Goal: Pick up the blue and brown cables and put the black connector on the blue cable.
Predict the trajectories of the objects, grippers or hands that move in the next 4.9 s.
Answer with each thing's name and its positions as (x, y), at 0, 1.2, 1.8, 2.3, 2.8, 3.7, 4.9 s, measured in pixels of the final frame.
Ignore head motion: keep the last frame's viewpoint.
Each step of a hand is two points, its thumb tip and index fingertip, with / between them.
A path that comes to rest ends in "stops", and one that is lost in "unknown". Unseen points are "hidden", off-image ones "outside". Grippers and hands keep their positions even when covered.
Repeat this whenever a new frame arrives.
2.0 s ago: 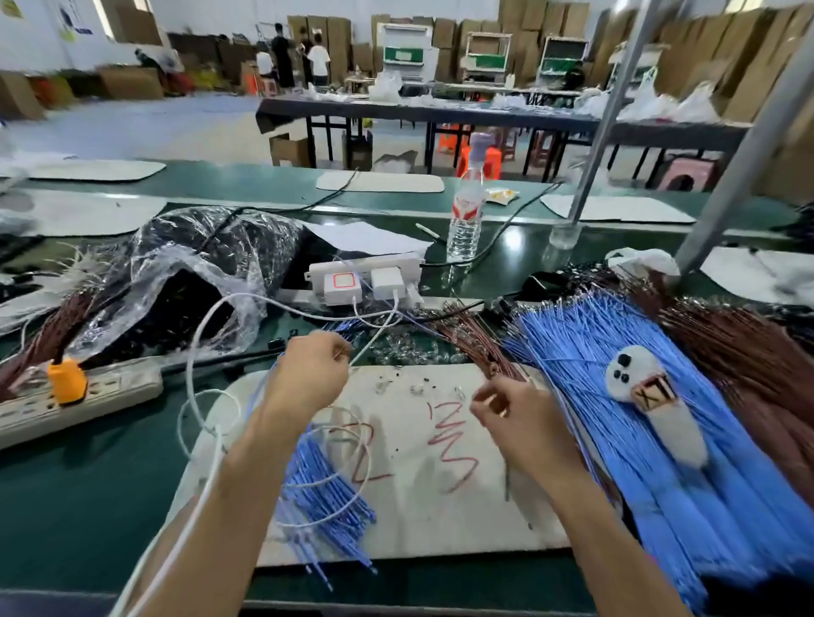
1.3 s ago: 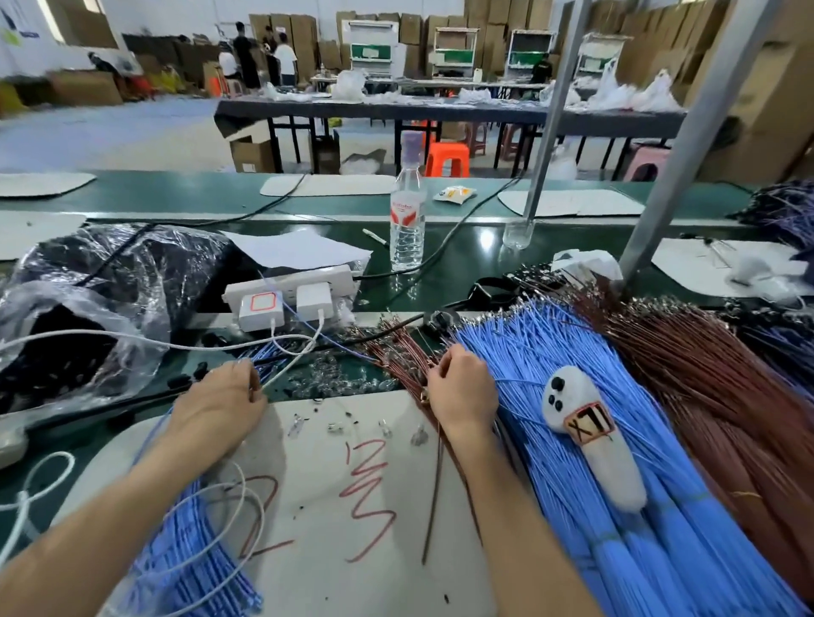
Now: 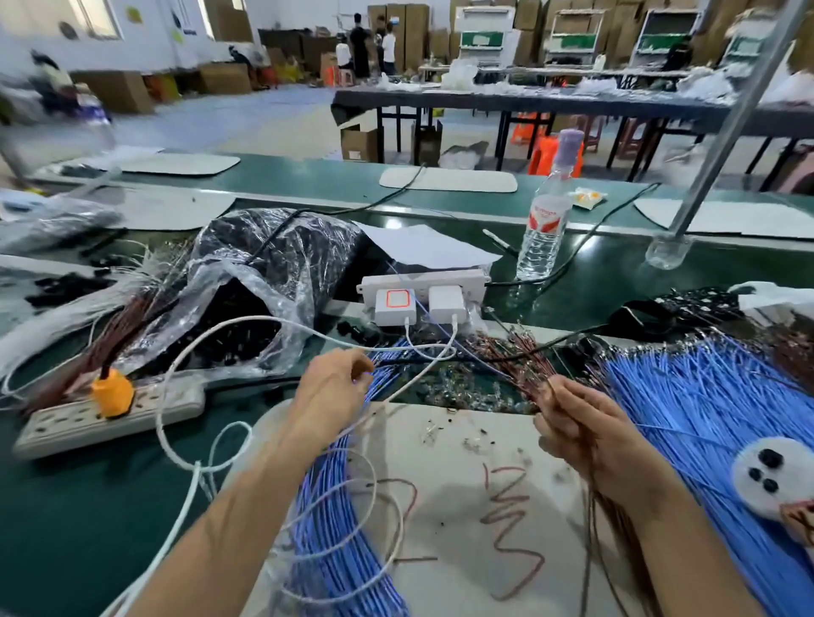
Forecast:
single blue cable: hidden (277, 500) (560, 391) (590, 373) (572, 411) (601, 444) (636, 452)
single brown cable: (589, 490) (491, 462) (577, 386) (516, 414) (536, 418) (594, 449) (629, 457)
left hand: (369, 377)/(372, 373) (338, 382)/(335, 401) (525, 406)/(546, 424) (435, 446)/(448, 457) (433, 454)/(445, 451) (436, 413)/(438, 420) (464, 436)/(457, 423)
right hand: (544, 389)/(545, 406) (531, 403)/(518, 403) (595, 362)/(584, 363) (631, 359)/(614, 354) (602, 381)/(595, 430) (483, 430)/(486, 436) (501, 434)/(511, 442)

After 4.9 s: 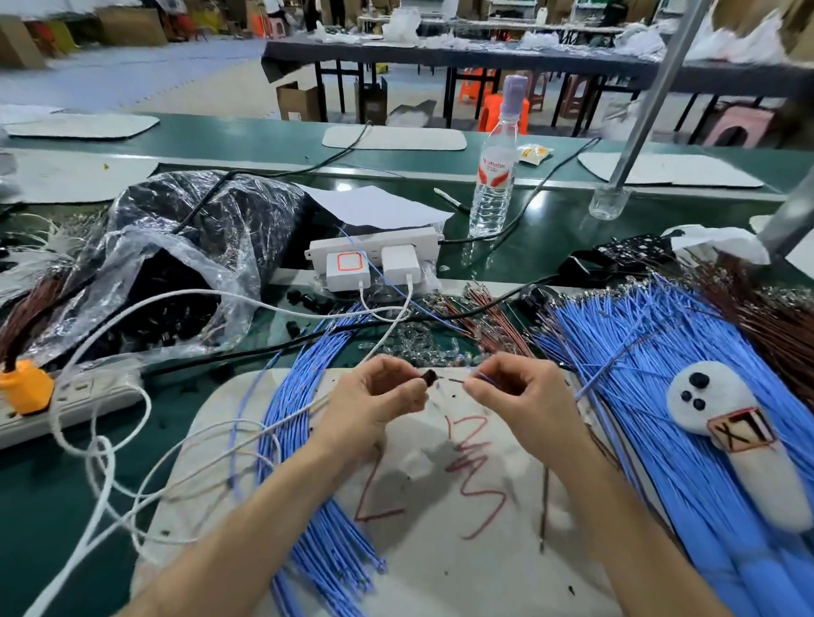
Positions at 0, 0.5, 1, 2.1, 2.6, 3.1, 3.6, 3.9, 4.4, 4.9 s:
single blue cable: (586, 387) (560, 385) (556, 388) (559, 386) (552, 389) (634, 362) (609, 359) (601, 366) (589, 370) (584, 371)
single brown cable: (580, 392) (558, 390) (576, 395) (573, 417) (566, 413) (384, 350) (400, 383) (384, 378) (382, 372) (379, 372)
small black connector: (429, 377) (423, 391) (427, 401) (449, 409) (440, 416) (509, 373) (502, 374) (476, 390) (462, 402) (464, 403)
left hand: (425, 391)/(417, 379) (429, 400)/(427, 381) (434, 406)/(430, 388) (436, 411)/(445, 388) (437, 418)/(446, 385) (240, 321)/(238, 317) (336, 346)/(337, 331) (471, 394)/(479, 372) (456, 400)/(457, 390) (450, 402)/(458, 395)
right hand: (461, 385)/(471, 391) (458, 405)/(463, 415) (461, 413)/(469, 425) (466, 398)/(452, 374) (438, 408)/(434, 406) (497, 374)/(503, 364) (482, 385)/(491, 361) (459, 396)/(465, 372) (450, 401)/(464, 388) (452, 406)/(463, 392)

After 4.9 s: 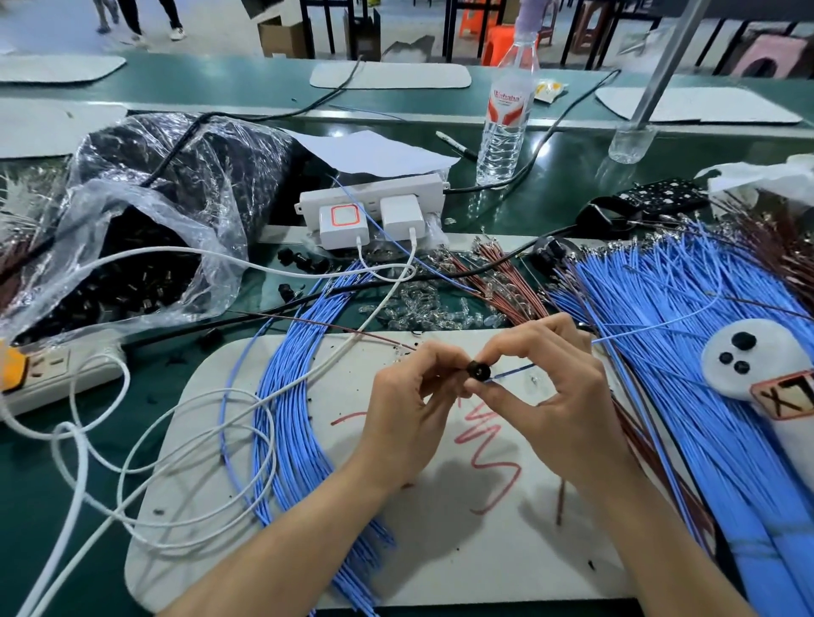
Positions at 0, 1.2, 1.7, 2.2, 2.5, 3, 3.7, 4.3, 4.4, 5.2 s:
single blue cable: (621, 335) (619, 343) (624, 341) (627, 329) (672, 280) (636, 105) (631, 304) (590, 323) (596, 316) (629, 327)
single brown cable: (382, 338) (379, 339) (388, 335) (392, 320) (388, 322) (367, 325) (377, 335) (357, 359) (355, 359) (348, 358)
small black connector: (478, 371) (473, 367) (475, 363) (458, 359) (458, 354) (446, 345) (455, 354) (480, 380) (477, 377) (467, 364)
left hand: (462, 369)/(471, 362) (463, 374)/(467, 360) (461, 385)/(474, 339) (465, 368)/(468, 332) (462, 367)/(467, 331) (452, 354)/(455, 331) (453, 360)/(463, 336) (484, 383)/(485, 369) (484, 378)/(490, 367) (457, 365)/(475, 366)
right hand: (465, 375)/(477, 359) (459, 380)/(475, 361) (465, 375)/(478, 354) (508, 352)/(502, 344) (646, 249)/(645, 239) (653, 108)/(639, 84) (493, 343)/(496, 346) (497, 349)/(450, 326) (500, 339)/(456, 320) (506, 335)/(502, 326)

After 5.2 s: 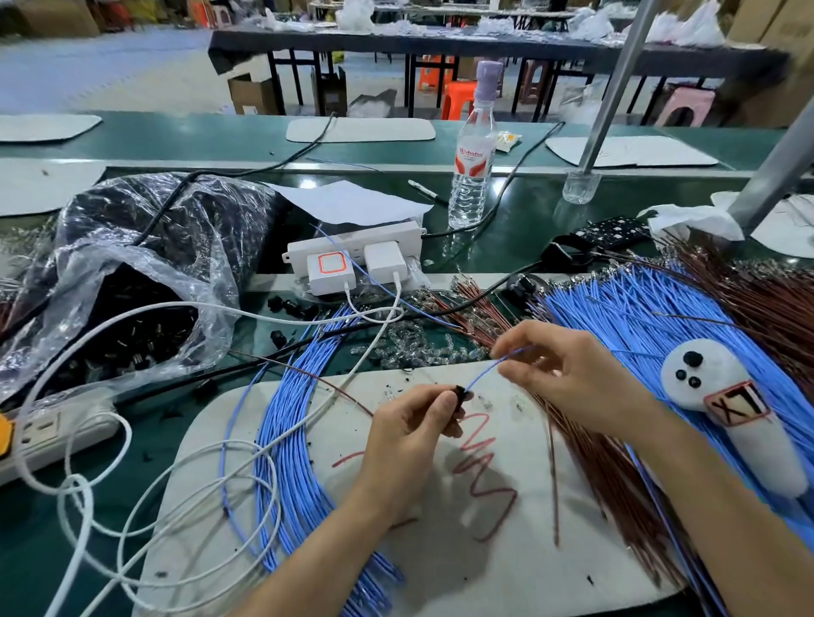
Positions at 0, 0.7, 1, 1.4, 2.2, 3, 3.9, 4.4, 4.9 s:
single blue cable: (598, 352) (513, 309) (470, 340) (450, 451) (458, 497) hidden (552, 486) (508, 479) (505, 475)
single brown cable: (350, 398) (337, 391) (331, 384) (338, 389) (335, 386) (339, 388) (350, 381) (335, 368) (330, 367)
small black connector: (460, 396) (430, 371) (409, 370) (436, 383) (439, 380) (443, 383) (445, 396) (411, 363) (420, 370)
left hand: (452, 397)/(468, 396) (431, 379)/(435, 368) (409, 370)/(426, 362) (433, 381)/(452, 366) (440, 384)/(449, 358) (444, 388)/(450, 365) (443, 399)/(449, 380) (417, 372)/(422, 356) (424, 379)/(428, 361)
right hand: (493, 366)/(489, 358) (426, 392)/(439, 397) (419, 477)/(437, 487) (424, 428)/(430, 447) (427, 396)/(434, 395) (435, 395)/(433, 388) (426, 404)/(419, 388) (447, 329)/(441, 326) (419, 314)/(409, 313)

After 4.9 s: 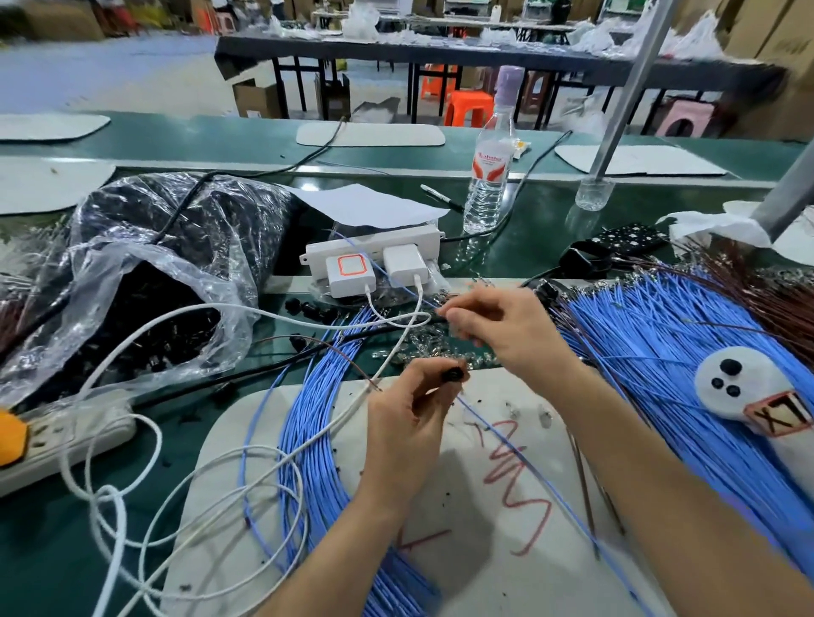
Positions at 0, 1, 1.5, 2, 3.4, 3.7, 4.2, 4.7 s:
single blue cable: (544, 483) (541, 499) (540, 525) (556, 510) hidden hidden hidden (611, 511)
single brown cable: (359, 370) (368, 379) (358, 393) (358, 396) (367, 385) (373, 386) stops
small black connector: (452, 374) (466, 382) (469, 383) (459, 378) (481, 390) (486, 393) (490, 400) (489, 399)
small clear plastic insert: (441, 310) (465, 345) (479, 366) (501, 346) hidden hidden hidden hidden
left hand: (455, 384)/(461, 364) (477, 387)/(477, 369) (474, 389)/(482, 372) (467, 382)/(469, 364) (484, 397)/(489, 367) (491, 402)/(493, 372) (492, 408)/(494, 379) (491, 409)/(498, 384)
right hand: (448, 316)/(438, 315) (473, 362)/(465, 360) (489, 362)/(480, 356) (520, 352)/(513, 339) (474, 394)/(473, 390) (481, 396)/(478, 395) (477, 397)/(479, 394) (470, 409)/(467, 402)

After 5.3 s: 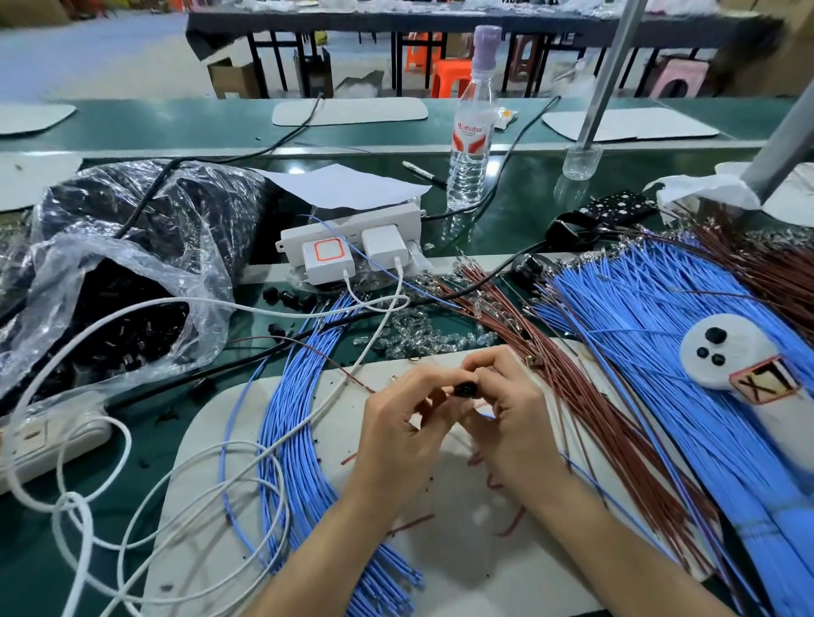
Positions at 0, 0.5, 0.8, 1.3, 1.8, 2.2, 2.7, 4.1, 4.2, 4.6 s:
single blue cable: (591, 481) (554, 458) (543, 454) (546, 539) (486, 564) (507, 521) (526, 522) (455, 564) (455, 561) (496, 526)
single brown cable: (354, 378) (359, 376) (354, 377) (337, 410) (338, 406) (336, 410) (337, 408) (338, 420) (337, 419) (337, 426)
small black connector: (466, 389) (462, 379) (461, 383) (466, 386) (470, 384) (461, 379) (460, 382) (484, 400) (478, 390) (452, 375)
small clear plastic insert: hidden (500, 358) (476, 377) (481, 378) (472, 371) (506, 339) (477, 375) (480, 380) (480, 380) (492, 362)
left hand: (474, 395)/(479, 373) (464, 391)/(469, 369) (473, 393)/(473, 370) (475, 392)/(477, 373) (462, 391)/(477, 385) (471, 390)/(467, 372) (466, 393)/(472, 368) (480, 409)/(487, 406) (473, 400)/(482, 396) (454, 384)/(461, 365)
right hand: (451, 394)/(454, 395) (505, 361)/(493, 348) (485, 377)/(473, 367) (487, 378)/(470, 370) (480, 375)/(472, 365) (510, 325)/(498, 320) (477, 379)/(475, 370) (486, 388)/(481, 390) (483, 380)/(471, 382) (495, 374)/(483, 358)

